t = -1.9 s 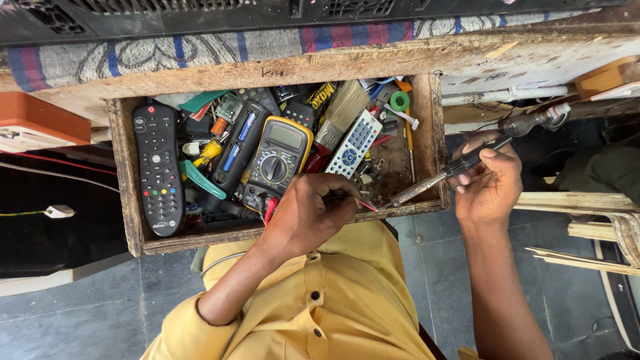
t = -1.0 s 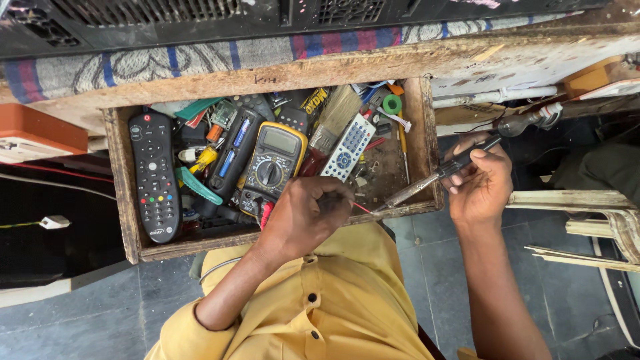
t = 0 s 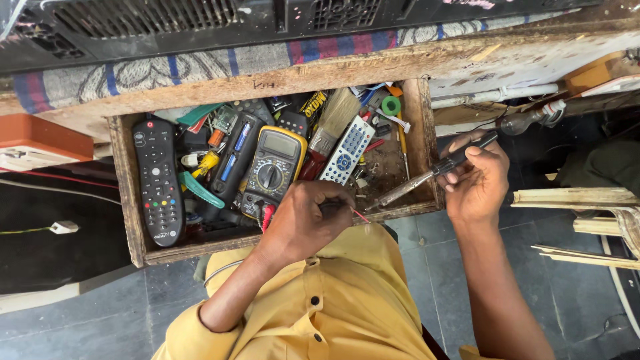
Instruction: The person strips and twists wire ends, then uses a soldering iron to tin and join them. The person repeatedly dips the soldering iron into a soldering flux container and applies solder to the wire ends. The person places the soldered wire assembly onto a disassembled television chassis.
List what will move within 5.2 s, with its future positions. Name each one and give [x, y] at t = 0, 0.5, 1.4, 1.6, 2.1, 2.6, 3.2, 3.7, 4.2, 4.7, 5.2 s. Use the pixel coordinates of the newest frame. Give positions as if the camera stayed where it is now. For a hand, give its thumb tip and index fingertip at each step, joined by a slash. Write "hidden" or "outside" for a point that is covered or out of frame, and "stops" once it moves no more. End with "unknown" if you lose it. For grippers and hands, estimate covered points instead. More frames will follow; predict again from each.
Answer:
black-handled soldering iron: [439, 168] [438, 169] [437, 170] [438, 169] [465, 178] [460, 210] [456, 216] [604, 191] outside outside hidden
black cable with red wire end: [357, 213] [357, 213] [357, 213] [358, 213] [358, 194] [358, 195] [354, 196] [360, 190] [333, 196] [329, 190] [337, 191]
left hand: [345, 211]/[348, 205] [345, 211]/[346, 207] [344, 212]/[346, 209] [345, 210]/[346, 208] [351, 203]/[349, 199] [354, 203]/[352, 200] [352, 205]/[350, 200] [352, 206]/[351, 198] [326, 201]/[321, 195] [319, 200]/[318, 192] [334, 203]/[333, 201]
right hand: [479, 151]/[463, 149] [477, 153]/[460, 149] [476, 150]/[460, 148] [476, 151]/[459, 150] [509, 194]/[500, 180] [492, 226]/[490, 206] [483, 232]/[483, 208] outside outside outside outside

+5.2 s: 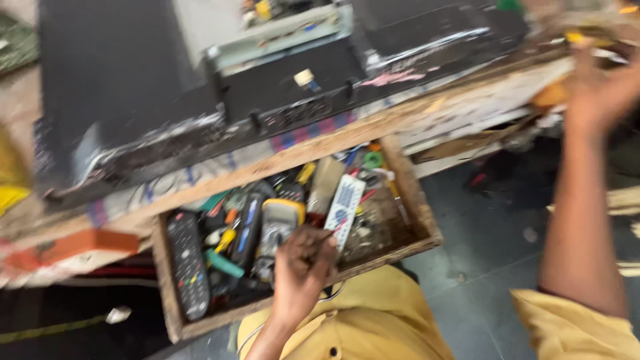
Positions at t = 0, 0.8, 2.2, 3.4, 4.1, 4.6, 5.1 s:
black cable with red wire end: [331, 235] [335, 230] [327, 238] [313, 136] [321, 158] [318, 165] [317, 167]
small yellow flux container: [586, 38] [350, 227] [477, 127] [555, 41] stops
small white connector with blue wire: [304, 78] [304, 78] [304, 78] [320, 85] [328, 128] [316, 139] [313, 141]
left hand: [331, 246]/[330, 244] [332, 239]/[332, 237] [321, 245]/[322, 244] [313, 149]/[313, 164] [318, 169]/[318, 180] [320, 180]/[311, 194] [318, 180]/[307, 193]
right hand: [584, 48]/[605, 39] [360, 244]/[376, 218] [467, 148]/[506, 125] [343, 88]/[311, 68] [342, 129]/[332, 116] [331, 147]/[324, 123] [331, 148]/[325, 122]

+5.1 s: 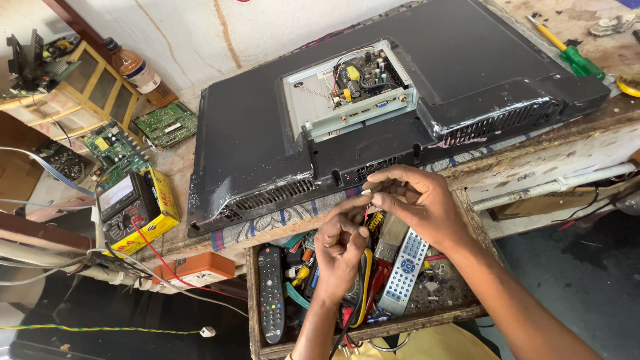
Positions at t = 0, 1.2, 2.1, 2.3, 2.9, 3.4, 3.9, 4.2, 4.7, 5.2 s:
black cable with red wire end: [365, 217] [365, 219] [364, 223] [360, 224] [356, 223] [353, 220] [351, 219] stops
small white connector with blue wire: [367, 194] [365, 198] [359, 203] [355, 204] [350, 205] [348, 204] [346, 201] stops
left hand: [365, 227]/[358, 238] [363, 230]/[356, 239] [362, 229]/[357, 240] [359, 231]/[354, 242] [352, 228]/[350, 238] [351, 229]/[347, 237] [349, 225]/[346, 236] [348, 224]/[345, 234] stops
right hand: [377, 201]/[373, 181] [378, 203]/[372, 187] outside outside outside outside outside outside outside outside

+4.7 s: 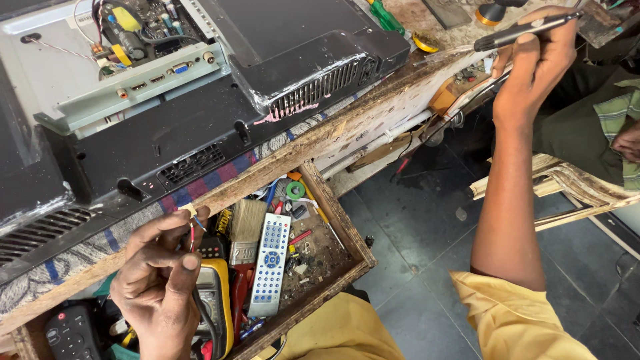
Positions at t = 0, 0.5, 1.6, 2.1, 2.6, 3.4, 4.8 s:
black-handled soldering iron: [486, 43] [487, 43] [493, 60] [421, 142] [353, 189] [327, 208] [324, 208]
black cable with red wire end: [192, 245] [188, 246] [193, 242] [213, 236] [218, 236] [216, 242] [216, 243]
small white connector with blue wire: [190, 211] [186, 213] [190, 212] [211, 208] [216, 209] [216, 214] [213, 215]
left hand: [191, 253]/[189, 265] [187, 255]/[184, 268] [193, 257]/[190, 267] [212, 253]/[209, 264] [216, 251]/[211, 267] [215, 256]/[212, 276] [216, 258]/[212, 274]
right hand: [532, 30]/[520, 34] [537, 30]/[525, 36] [547, 55]/[540, 52] [460, 141]/[444, 148] [401, 185]/[387, 184] [371, 206]/[364, 197] [369, 204]/[361, 193]

